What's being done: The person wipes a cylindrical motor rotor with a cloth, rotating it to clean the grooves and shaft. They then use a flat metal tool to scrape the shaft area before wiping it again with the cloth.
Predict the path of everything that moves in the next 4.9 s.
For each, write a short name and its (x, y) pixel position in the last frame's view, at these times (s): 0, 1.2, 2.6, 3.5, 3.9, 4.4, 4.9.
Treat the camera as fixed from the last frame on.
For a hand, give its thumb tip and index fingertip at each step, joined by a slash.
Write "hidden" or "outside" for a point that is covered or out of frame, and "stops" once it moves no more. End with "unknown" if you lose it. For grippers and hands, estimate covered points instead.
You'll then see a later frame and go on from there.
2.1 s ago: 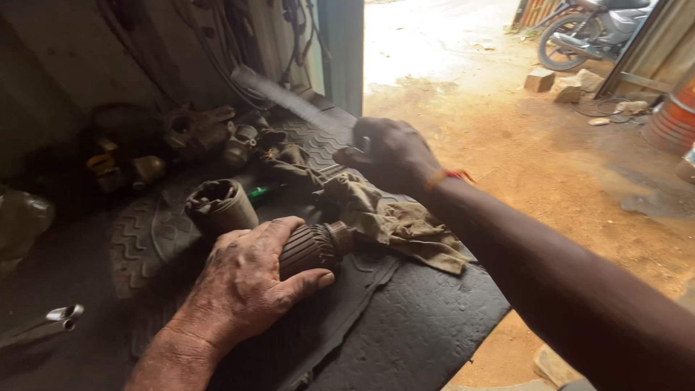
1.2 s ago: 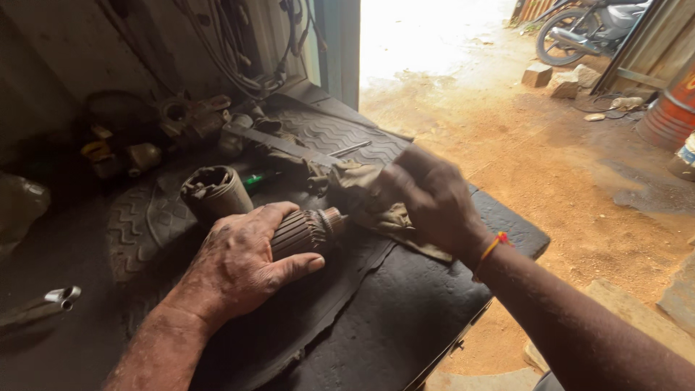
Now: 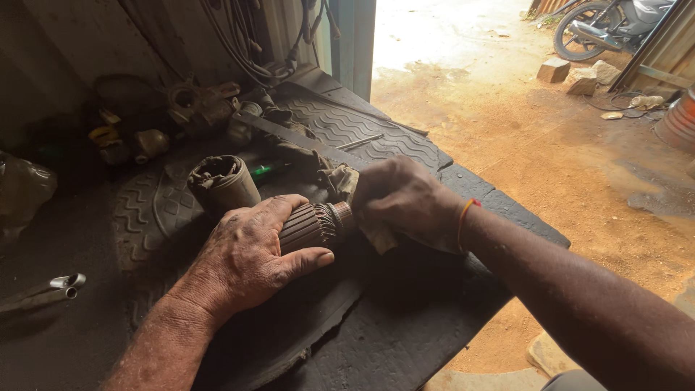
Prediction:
cylindrical motor rotor: (307, 227) (310, 243) stops
dirty khaki cloth: (371, 217) (360, 233) (353, 229) (354, 233) (356, 234) (356, 233) (355, 227)
left hand: (335, 259)/(305, 195) (337, 272)/(310, 216) stops
right hand: (362, 213)/(359, 213) (350, 216)/(351, 211) (356, 222)/(349, 219) (365, 244)/(355, 222) (369, 240)/(357, 222) (364, 225)/(356, 214) (366, 239)/(368, 233)

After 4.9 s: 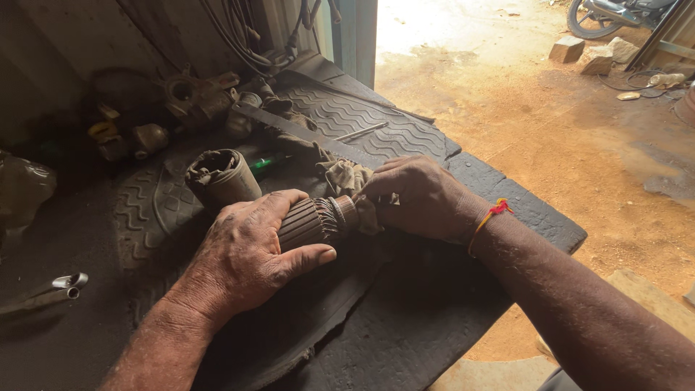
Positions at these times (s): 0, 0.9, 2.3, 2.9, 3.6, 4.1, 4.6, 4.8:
cylindrical motor rotor: (307, 223) (308, 223) (304, 226) (307, 222) (308, 216) (313, 225) (323, 210) (321, 212)
dirty khaki cloth: (359, 199) (386, 178) (358, 194) (348, 198) (363, 194) (442, 185) (364, 173) (372, 180)
left hand: (337, 255)/(305, 195) (338, 258)/(307, 192) (334, 259)/(305, 189) (334, 263)/(305, 183) (336, 260)/(309, 191) (336, 264)/(306, 179) (344, 259)/(312, 189) (348, 254)/(315, 174)
right hand: (372, 216)/(374, 210) (410, 138)/(393, 143) (358, 205)/(354, 193) (330, 182)/(328, 178) (360, 188)/(350, 181) (354, 179)/(344, 167) (367, 154)/(355, 164) (370, 172)/(360, 178)

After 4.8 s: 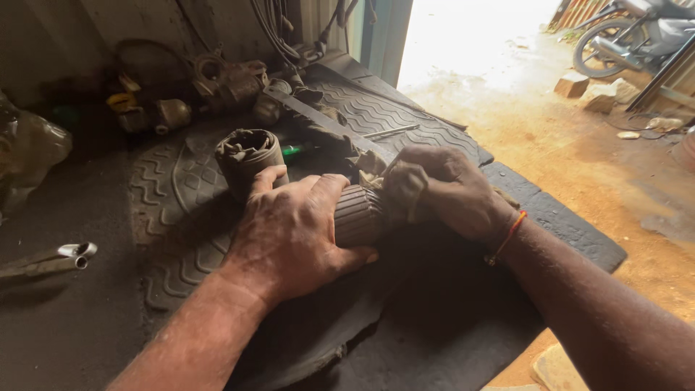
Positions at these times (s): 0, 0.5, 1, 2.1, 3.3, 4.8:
dirty khaki cloth: (404, 189) (402, 186) (410, 170) (483, 202) (393, 191) (389, 185)
left hand: (377, 259)/(351, 178) (382, 255)/(352, 178) (376, 266)/(346, 181) (378, 263)/(345, 185) (371, 258)/(325, 189) (377, 255)/(338, 180)
right hand: (403, 181)/(391, 186) (396, 178)/(391, 181) (415, 167)/(393, 175) (374, 178)/(377, 180) (380, 171)/(386, 189) (385, 172)/(382, 182)

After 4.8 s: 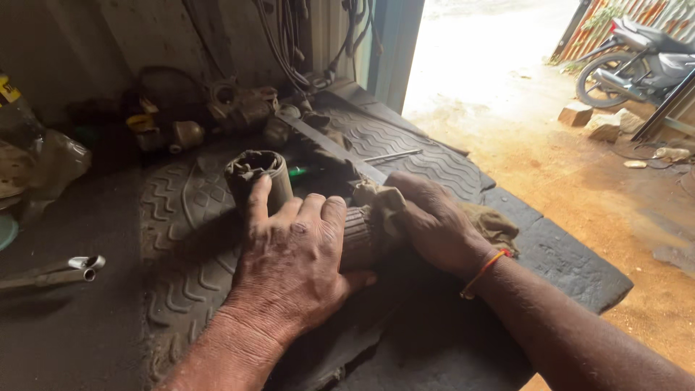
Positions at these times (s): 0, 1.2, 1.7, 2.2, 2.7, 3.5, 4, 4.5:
dirty khaki cloth: (389, 209) (475, 224) (433, 182) (465, 228) (476, 229) (452, 224) (463, 218) (398, 212)
left hand: (375, 277)/(338, 202) (378, 304)/(331, 241) (364, 283)/(338, 212) (359, 282)/(336, 213) (359, 281)/(336, 210) (354, 277)/(335, 208) (359, 284)/(333, 211) (357, 287)/(336, 217)
right hand: (385, 196)/(382, 206) (380, 210)/(374, 205) (463, 150)/(447, 136) (400, 254)/(370, 207) (375, 241)/(375, 209) (407, 272)/(379, 197) (404, 246)/(379, 193) (411, 269)/(379, 197)

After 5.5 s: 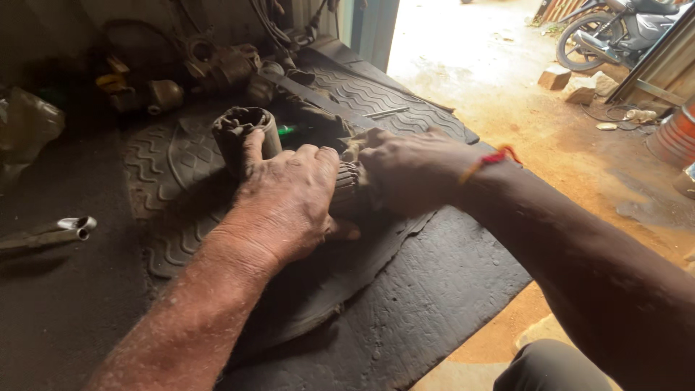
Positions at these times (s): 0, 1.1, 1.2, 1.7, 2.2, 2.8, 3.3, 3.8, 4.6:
cylindrical motor rotor: (344, 187) (341, 188) (341, 189) (331, 199) (321, 200) (318, 187) (312, 208) (290, 189) (302, 193)
dirty khaki cloth: (367, 157) (364, 167) (370, 169) (409, 149) (401, 150) (394, 155) (390, 159) (339, 156) (375, 101)
left hand: (356, 236)/(331, 165) (353, 238)/(327, 169) (350, 241)/(322, 177) (345, 241)/(317, 162) (337, 241)/(314, 158) (328, 233)/(314, 146) (327, 257)/(305, 157) (318, 227)/(286, 149) (307, 236)/(288, 155)
right hand: (375, 189)/(377, 180) (379, 198)/(353, 162) (386, 183)/(354, 164) (397, 102)/(372, 93) (366, 102)/(355, 93) (367, 111)/(357, 96) (366, 117)/(357, 98) (347, 182)/(318, 153) (350, 118)/(348, 63)

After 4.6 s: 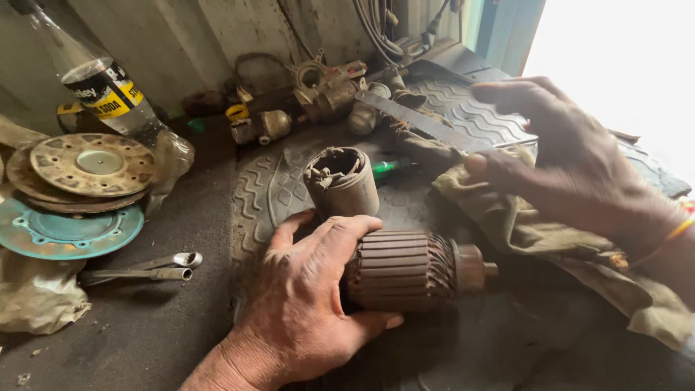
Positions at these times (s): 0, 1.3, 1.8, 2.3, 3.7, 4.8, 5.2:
cylindrical motor rotor: (396, 270) (378, 250) (384, 258) (389, 261) (418, 235) (439, 242) (446, 237)
left hand: (398, 322)/(382, 224) (379, 322)/(341, 208) (387, 316)/(359, 224) (392, 330)/(362, 232) (426, 301)/(370, 155) (503, 303)/(423, 198) (496, 304)/(430, 200)
right hand: (470, 172)/(473, 98) (442, 280)/(425, 211) (450, 287)/(430, 222) (461, 292)/(432, 216) (421, 335)/(390, 259) (458, 279)/(412, 212) (518, 238)/(410, 182)

